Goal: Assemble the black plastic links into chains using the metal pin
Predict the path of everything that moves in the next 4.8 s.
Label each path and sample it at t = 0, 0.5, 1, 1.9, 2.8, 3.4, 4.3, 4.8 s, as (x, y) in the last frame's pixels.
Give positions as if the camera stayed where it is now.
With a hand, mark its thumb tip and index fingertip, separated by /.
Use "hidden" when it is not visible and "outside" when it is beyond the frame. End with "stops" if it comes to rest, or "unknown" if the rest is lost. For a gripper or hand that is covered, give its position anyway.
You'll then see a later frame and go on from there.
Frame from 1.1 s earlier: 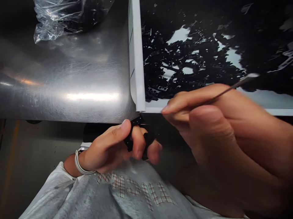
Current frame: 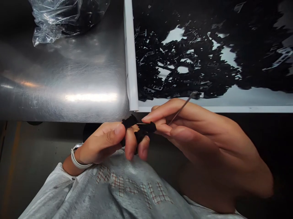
thin metal pin tool: (179, 111) (167, 106) (172, 102) (191, 109) (162, 112) (160, 116) (165, 171) hidden
pair of black plastic links: (136, 129) (133, 124) (133, 125) (135, 135) (136, 125) (133, 123) (133, 120) (137, 125)
left hand: (123, 119)/(124, 164) (124, 111)/(133, 140) (119, 109)/(147, 119) (110, 117)/(135, 133) (122, 115)/(145, 130) (120, 113)/(133, 126) (125, 115)/(137, 117) (123, 117)/(143, 126)
right hand: (159, 129)/(152, 130) (144, 109)/(149, 122) (142, 108)/(157, 121) (153, 111)/(171, 137) (132, 137)/(147, 121) (130, 138)/(144, 112) (136, 131)/(130, 135) unknown

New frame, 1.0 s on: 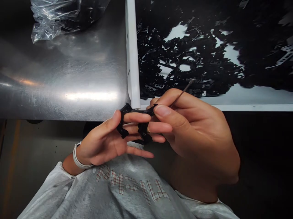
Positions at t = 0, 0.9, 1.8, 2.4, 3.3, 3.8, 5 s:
thin metal pin tool: (176, 100) (196, 107) (165, 111) (163, 114) (167, 169) hidden (168, 115)
pair of black plastic links: (135, 123) (137, 133) (138, 124) (135, 121) (135, 118) (139, 123) (138, 121)
left hand: (120, 107)/(150, 117) (111, 115)/(137, 131) (124, 113)/(147, 129) (121, 112)/(134, 124) (126, 113)/(140, 116) (124, 115)/(145, 125) (129, 111)/(143, 131)
right hand: (145, 105)/(159, 119) (156, 108)/(174, 135) (133, 136)/(149, 119) (131, 136)/(146, 110) (137, 130)/(131, 133) unknown

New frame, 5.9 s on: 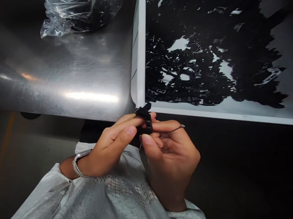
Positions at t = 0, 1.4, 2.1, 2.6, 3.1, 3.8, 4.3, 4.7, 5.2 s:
thin metal pin tool: (165, 131) (136, 126) (132, 118) hidden hidden (109, 141) (103, 143) (105, 144) (108, 145)
pair of black plastic links: (146, 118) (119, 123) (119, 112) outside hidden hidden hidden hidden hidden
pair of black plastic links: hidden hidden hidden hidden hidden hidden hidden (186, 79) (198, 45)
left hand: (137, 126)/(159, 117) (133, 139)/(122, 128) (124, 111)/(122, 117) outside outside (219, 54)/(228, 38) (183, 84)/(184, 77) (173, 82)/(172, 84) (192, 56)/(191, 59)
right hand: (136, 130)/(144, 130) (121, 127)/(119, 131) (117, 120)/(114, 121) unknown

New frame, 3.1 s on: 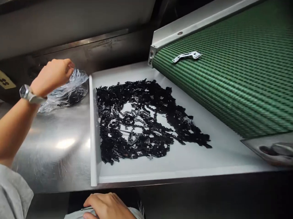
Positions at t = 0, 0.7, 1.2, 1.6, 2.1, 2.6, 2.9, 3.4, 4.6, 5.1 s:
thin metal pin tool: hidden (94, 213) (88, 218) outside outside (156, 206) (113, 200) (102, 208) (93, 199) (97, 194)
pair of black plastic links: hidden hidden hidden (141, 131) (133, 113) (115, 167) (85, 191) (68, 197) (80, 195) (86, 182)
left hand: (77, 75)/(78, 74) (154, 110)/(155, 101) (140, 135)/(141, 128) (132, 134)/(135, 134) (132, 120)/(136, 119) (123, 195)/(123, 187) (78, 211)/(93, 214) (68, 209)/(80, 214) unknown

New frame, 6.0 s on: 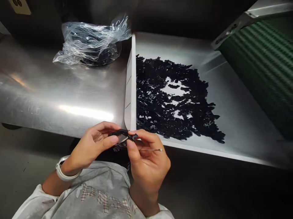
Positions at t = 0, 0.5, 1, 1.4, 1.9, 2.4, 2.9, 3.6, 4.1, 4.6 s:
thin metal pin tool: (146, 150) (148, 152) (146, 149) (153, 145) (153, 146) (147, 143) (147, 143) (149, 142) (159, 158) (161, 165)
pair of black plastic links: (124, 137) (126, 139) (118, 142) (127, 142) (127, 143) (121, 142) (124, 139) (127, 143) (125, 137) (122, 136)
left hand: (124, 138)/(120, 131) (120, 141)/(117, 141) (118, 147)/(112, 125) (116, 143)/(126, 128) (115, 141)/(116, 144) (112, 145)/(106, 142) (114, 128)/(117, 141) (122, 133)/(113, 151) (119, 129)/(122, 151) (116, 129)/(128, 141)
right hand: (125, 138)/(127, 136) (126, 139)/(128, 136) (125, 141)/(126, 137) (131, 139)/(136, 135) (131, 142)/(135, 139) (128, 142)/(132, 141) (129, 142)/(134, 140) (131, 140)/(134, 139) (123, 151)/(137, 139) (124, 148)/(134, 144)

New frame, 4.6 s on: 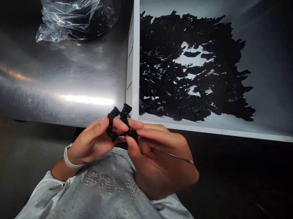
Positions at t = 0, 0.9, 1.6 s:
thin metal pin tool: (168, 153) hidden (154, 141)
left hand: (111, 116)/(125, 128) (106, 116)/(120, 129) (105, 112)/(108, 126)

